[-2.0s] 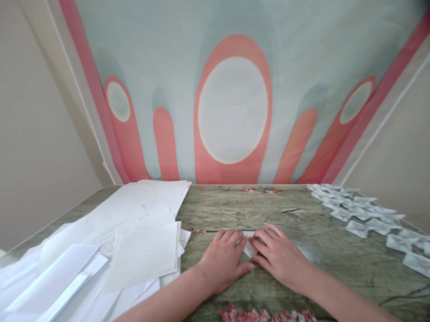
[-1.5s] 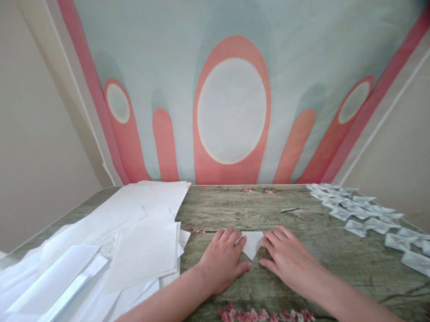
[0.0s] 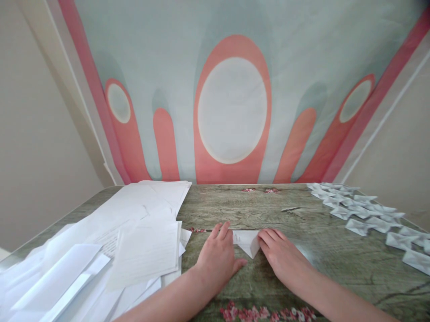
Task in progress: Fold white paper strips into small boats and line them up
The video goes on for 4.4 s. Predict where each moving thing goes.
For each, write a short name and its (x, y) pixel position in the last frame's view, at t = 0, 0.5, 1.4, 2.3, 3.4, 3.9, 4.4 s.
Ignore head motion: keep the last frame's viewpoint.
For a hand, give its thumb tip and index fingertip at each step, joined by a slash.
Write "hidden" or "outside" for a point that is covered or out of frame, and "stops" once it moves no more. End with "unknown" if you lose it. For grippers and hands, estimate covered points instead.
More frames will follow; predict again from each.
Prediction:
folded white paper triangle: (248, 241) (250, 241) (252, 249) (248, 241) stops
left hand: (246, 262)/(236, 239) (241, 252)/(236, 241) (237, 246)/(237, 236) (234, 243)/(241, 240) (241, 247)/(239, 251) (239, 244)/(236, 245) (240, 242)/(237, 238)

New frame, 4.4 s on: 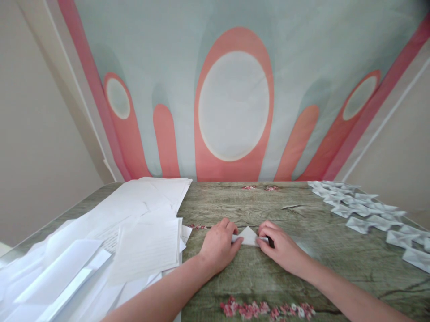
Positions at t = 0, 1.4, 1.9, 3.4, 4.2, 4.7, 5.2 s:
left hand: (240, 239)/(237, 235) (264, 279)/(253, 241) (260, 270)/(249, 238) stops
right hand: (261, 240)/(263, 245) (262, 239)/(258, 234) (258, 246)/(247, 237) (261, 236)/(256, 224) (260, 231)/(257, 223) (262, 236)/(257, 226) (262, 234)/(257, 225)

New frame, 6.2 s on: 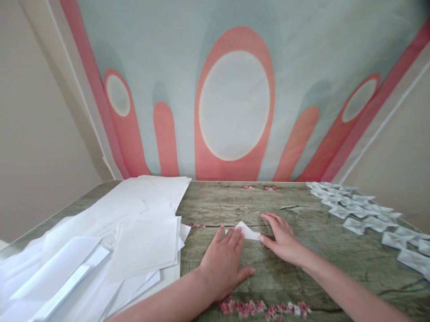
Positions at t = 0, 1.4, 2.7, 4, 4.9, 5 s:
right hand: (264, 236)/(262, 217) (255, 244)/(245, 241) (265, 241)/(259, 243) (263, 231)/(256, 228) (259, 230)/(260, 238) (258, 230)/(259, 238)

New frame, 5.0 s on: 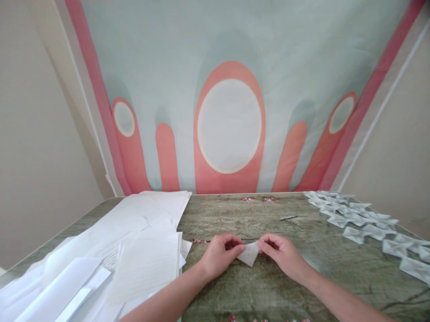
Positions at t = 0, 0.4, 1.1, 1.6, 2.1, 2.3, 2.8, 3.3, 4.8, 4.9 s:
folded white paper triangle: (250, 254) (245, 233) (246, 236) (248, 234) (250, 236) (250, 237) (250, 239) (250, 242) (251, 249) (252, 249)
left hand: (244, 247)/(244, 249) (241, 232)/(241, 238) (242, 234)/(243, 240) (245, 239)/(248, 243) (245, 240)/(251, 244) (245, 241)/(252, 245) (245, 243)/(254, 242) (245, 244)/(254, 243) (249, 247)/(246, 261) (249, 246)/(245, 261)
right hand: (259, 243)/(260, 252) (258, 227)/(258, 225) (256, 233)/(255, 232) (256, 233)/(256, 231) (257, 233)/(258, 231) (257, 234)/(258, 232) (257, 236)/(258, 234) (256, 238)/(257, 237) (255, 238)/(254, 237) (255, 238)/(254, 238)

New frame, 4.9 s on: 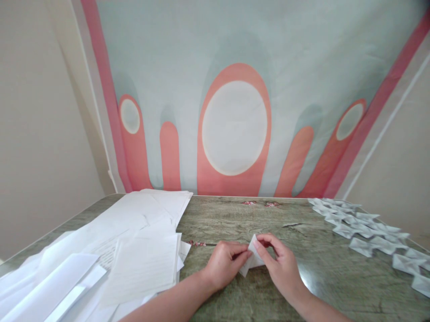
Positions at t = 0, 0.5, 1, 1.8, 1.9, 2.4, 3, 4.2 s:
folded white paper triangle: (253, 256) (252, 260) (252, 261) (252, 257) (254, 251) (257, 240) (258, 241) (252, 240)
left hand: (251, 253)/(246, 268) (250, 252)/(247, 268) (250, 253)/(245, 269) (249, 248)/(253, 249) (248, 248)/(249, 238) (243, 240)/(247, 235) (247, 246)/(250, 236) (239, 242)/(243, 245)
right hand: (257, 245)/(256, 244) (257, 244)/(256, 251) (255, 244)/(255, 253) (257, 239)/(256, 245) (260, 236)/(259, 241) (268, 230)/(266, 235) (267, 230)/(266, 227) (268, 231)/(261, 233)

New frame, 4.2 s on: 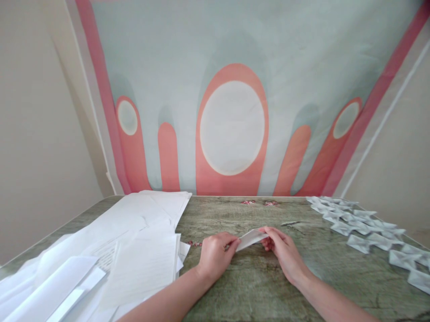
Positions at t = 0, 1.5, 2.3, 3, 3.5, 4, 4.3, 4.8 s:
folded white paper triangle: (251, 239) (247, 231) (249, 232) (249, 231) stops
left hand: (238, 241)/(242, 245) (238, 243)/(244, 236) (237, 236)/(239, 230) (239, 239)/(236, 230) (240, 240)/(237, 242) (238, 237)/(237, 241) (238, 235)/(234, 232) (238, 235)/(237, 236)
right hand: (267, 230)/(260, 232) (264, 232)/(263, 231) (264, 230)/(263, 229) (266, 229)/(268, 226) (267, 230)/(267, 227) (265, 229)/(265, 227) (264, 230)/(264, 227) (264, 230)/(261, 233)

